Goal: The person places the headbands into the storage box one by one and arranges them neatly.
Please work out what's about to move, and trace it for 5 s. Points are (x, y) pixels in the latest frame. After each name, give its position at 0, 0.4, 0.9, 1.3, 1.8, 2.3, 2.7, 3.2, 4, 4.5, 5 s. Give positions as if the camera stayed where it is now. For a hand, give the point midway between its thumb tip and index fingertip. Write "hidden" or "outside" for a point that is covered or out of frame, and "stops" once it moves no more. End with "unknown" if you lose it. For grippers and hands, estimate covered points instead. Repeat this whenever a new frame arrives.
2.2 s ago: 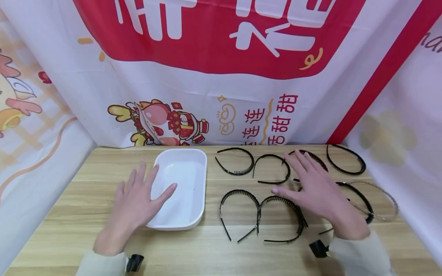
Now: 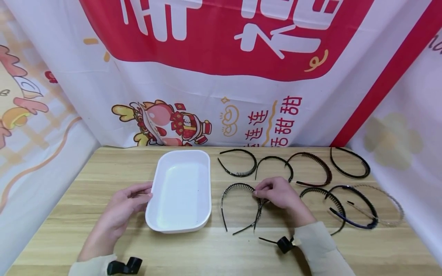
black toothed headband with silver accents: (241, 204) (240, 193) (239, 186) (241, 182) (238, 170) (218, 167) (205, 172) (188, 181) (178, 188) (181, 192) (181, 192)
right hand: (251, 192) (254, 187) (255, 182) (257, 178) (255, 165) (234, 159) (219, 161) (200, 166) (189, 172) stops

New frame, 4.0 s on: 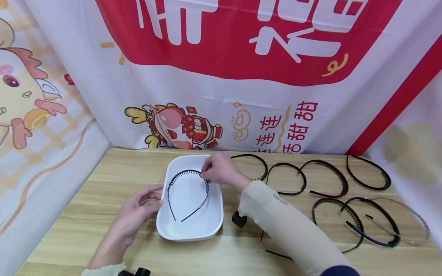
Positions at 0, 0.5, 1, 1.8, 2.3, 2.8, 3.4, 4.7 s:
right hand: (198, 176) (201, 177) (201, 178) (208, 172) (252, 184) (276, 199) (296, 213) (303, 227)

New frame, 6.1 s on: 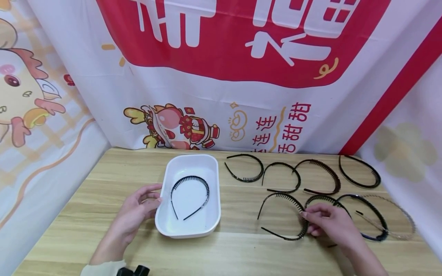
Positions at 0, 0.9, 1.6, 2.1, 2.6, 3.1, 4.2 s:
black toothed headband: (283, 216) (289, 204) (273, 187) (255, 183) (236, 174) (222, 171) (192, 183)
right hand: (299, 213) (305, 204) (289, 184) (272, 177) (253, 169) (240, 164) (207, 171)

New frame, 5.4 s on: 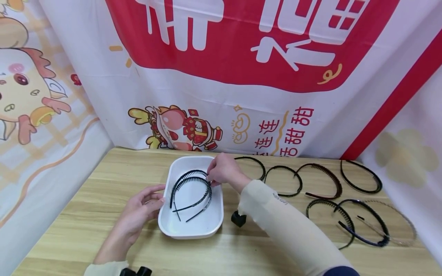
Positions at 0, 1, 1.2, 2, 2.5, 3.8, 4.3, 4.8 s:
right hand: (204, 178) (209, 180) (209, 180) (206, 179) (204, 176) (261, 185) (283, 190) (308, 201)

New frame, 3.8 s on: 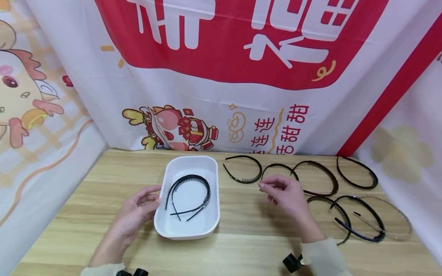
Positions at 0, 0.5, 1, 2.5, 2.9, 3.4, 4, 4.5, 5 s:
right hand: (257, 184) (279, 189) (304, 198) (337, 212) (342, 213) (369, 225) (372, 231) stops

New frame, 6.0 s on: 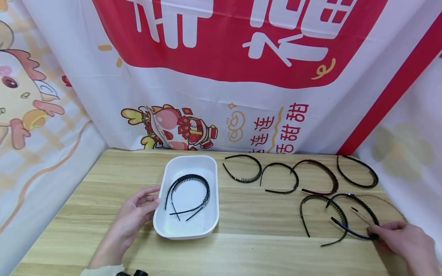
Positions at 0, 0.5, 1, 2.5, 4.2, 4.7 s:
right hand: (369, 231) (367, 229) (365, 217) (338, 213) unknown

